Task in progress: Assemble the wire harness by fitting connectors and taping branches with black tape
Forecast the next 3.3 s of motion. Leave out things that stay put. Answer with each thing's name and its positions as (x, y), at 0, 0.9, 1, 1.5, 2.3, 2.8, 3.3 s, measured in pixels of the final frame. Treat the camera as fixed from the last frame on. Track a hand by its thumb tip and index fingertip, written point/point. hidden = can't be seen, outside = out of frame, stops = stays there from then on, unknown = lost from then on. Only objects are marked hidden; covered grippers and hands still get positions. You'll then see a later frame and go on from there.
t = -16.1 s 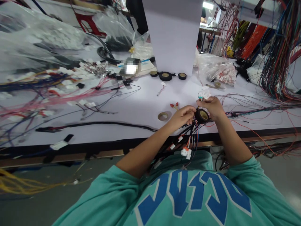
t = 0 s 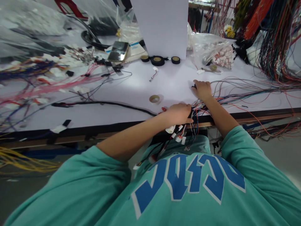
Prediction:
multicolored wire harness with white connectors: (193, 111) (186, 91) (188, 91) (190, 92) (185, 90) stops
black tape roll: (198, 87) (198, 80) stops
left hand: (192, 120)/(188, 111) (180, 91)/(187, 91) (184, 90)/(188, 92) (185, 93)/(189, 96) (170, 65)/(180, 79) (164, 67)/(169, 73) (165, 70)/(166, 73)
right hand: (193, 87)/(194, 82) (195, 90)/(187, 87) (195, 93)/(187, 92) (199, 92)/(197, 95) (204, 104)/(200, 107) (205, 87)/(203, 90) (199, 92)/(197, 93)

